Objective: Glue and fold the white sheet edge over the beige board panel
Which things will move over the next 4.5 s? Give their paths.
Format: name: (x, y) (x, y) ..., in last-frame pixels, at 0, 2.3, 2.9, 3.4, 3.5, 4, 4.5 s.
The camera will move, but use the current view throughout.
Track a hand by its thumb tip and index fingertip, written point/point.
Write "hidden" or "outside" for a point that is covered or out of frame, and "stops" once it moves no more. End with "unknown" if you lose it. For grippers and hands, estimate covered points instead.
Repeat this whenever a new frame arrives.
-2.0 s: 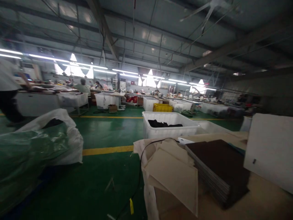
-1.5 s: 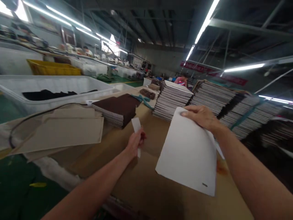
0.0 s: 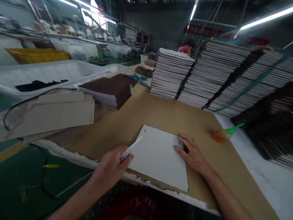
large white sheet panel: (159, 156) hidden (153, 163) stops
beige board panel: (54, 117) hidden (83, 60) (176, 107) (185, 114) (182, 127) (173, 117)
white paper strip: (128, 151) hidden (79, 154) (106, 132) (115, 126) (124, 120) (121, 120)

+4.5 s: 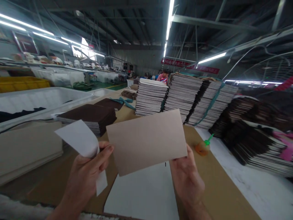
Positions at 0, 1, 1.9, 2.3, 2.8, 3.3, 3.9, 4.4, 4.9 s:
beige board panel: (148, 142) (148, 160) (146, 183) (147, 178) (146, 174) (145, 171) (146, 169) stops
white paper strip: (103, 150) (97, 152) (113, 159) (117, 158) (119, 160) (117, 162) stops
right hand: (182, 161)/(182, 143) (177, 159)/(180, 146) (173, 182)/(175, 174) (172, 175)/(173, 168) (171, 174)/(171, 168) (170, 174)/(170, 167) (170, 173)/(170, 166) stops

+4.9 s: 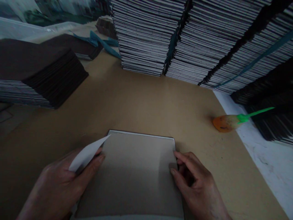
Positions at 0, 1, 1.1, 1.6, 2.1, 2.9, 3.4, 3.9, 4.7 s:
beige board panel: (135, 172) (134, 185) (134, 194) (136, 182) stops
white paper strip: (84, 158) (120, 166) (127, 173) (150, 188) (148, 181) (153, 194) (155, 196) stops
glue bottle with green nozzle: (227, 123) (227, 123) (227, 123) (227, 123) (212, 130) (168, 152) (135, 152) (122, 158) (130, 159)
left hand: (101, 155)/(98, 152) (92, 178)/(112, 162) (95, 184)/(115, 172) (133, 189)/(147, 174) (131, 182)/(144, 170) (139, 197)/(144, 187) (138, 200)/(142, 189) (138, 201)/(140, 191) (137, 197)/(142, 188)
right hand: (176, 168)/(173, 157) (171, 187)/(157, 176) (167, 189)/(155, 178) (185, 185)/(172, 178) unknown

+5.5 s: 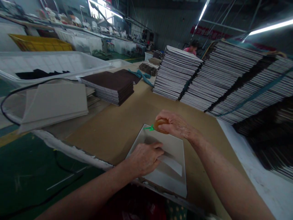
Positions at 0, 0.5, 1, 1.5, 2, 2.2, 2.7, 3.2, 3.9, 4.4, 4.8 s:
white paper strip: (169, 163) (169, 163) (168, 162) (169, 162) (168, 162) (167, 162) (167, 152) (151, 137) (166, 153) (173, 137) (165, 144)
glue bottle with green nozzle: (162, 125) (170, 128) (197, 140) (211, 147) (202, 141) (214, 140) (250, 144) (225, 144) stops
left hand: (159, 160)/(163, 156) (159, 160)/(163, 156) (157, 159)/(163, 155) (157, 158)/(163, 155) (156, 158)/(163, 155) (156, 158)/(162, 155) (161, 151)/(164, 149) (159, 139)/(160, 149) (169, 154)/(165, 165) (160, 135)/(155, 139) (149, 138)/(147, 142)
right hand: (162, 126)/(159, 125) (170, 129)/(166, 127) (196, 140)/(191, 137) (209, 146)/(205, 141) (201, 140)/(200, 133) (221, 138)/(213, 135) (256, 142)/(253, 138) (227, 150)/(238, 150) (192, 144)/(187, 145) (199, 135)/(199, 142) (186, 148)/(185, 154)

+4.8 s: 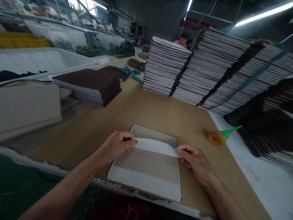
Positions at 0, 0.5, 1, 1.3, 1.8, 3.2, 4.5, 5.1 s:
white paper strip: (156, 146) (155, 145) (157, 138) (155, 139) (154, 137) (154, 134) stops
left hand: (137, 141)/(136, 145) (136, 139)/(134, 144) (136, 133)/(135, 137) (136, 131)/(135, 135) (135, 130)/(133, 126) (137, 128)/(133, 123) (136, 128)/(133, 123) (136, 128)/(136, 130)
right hand: (177, 149)/(177, 153) (176, 145)/(176, 149) (179, 138)/(180, 142) (176, 138)/(177, 144) (173, 139)/(175, 137) (173, 138)/(175, 135) (173, 138)/(175, 136) (176, 137)/(177, 141)

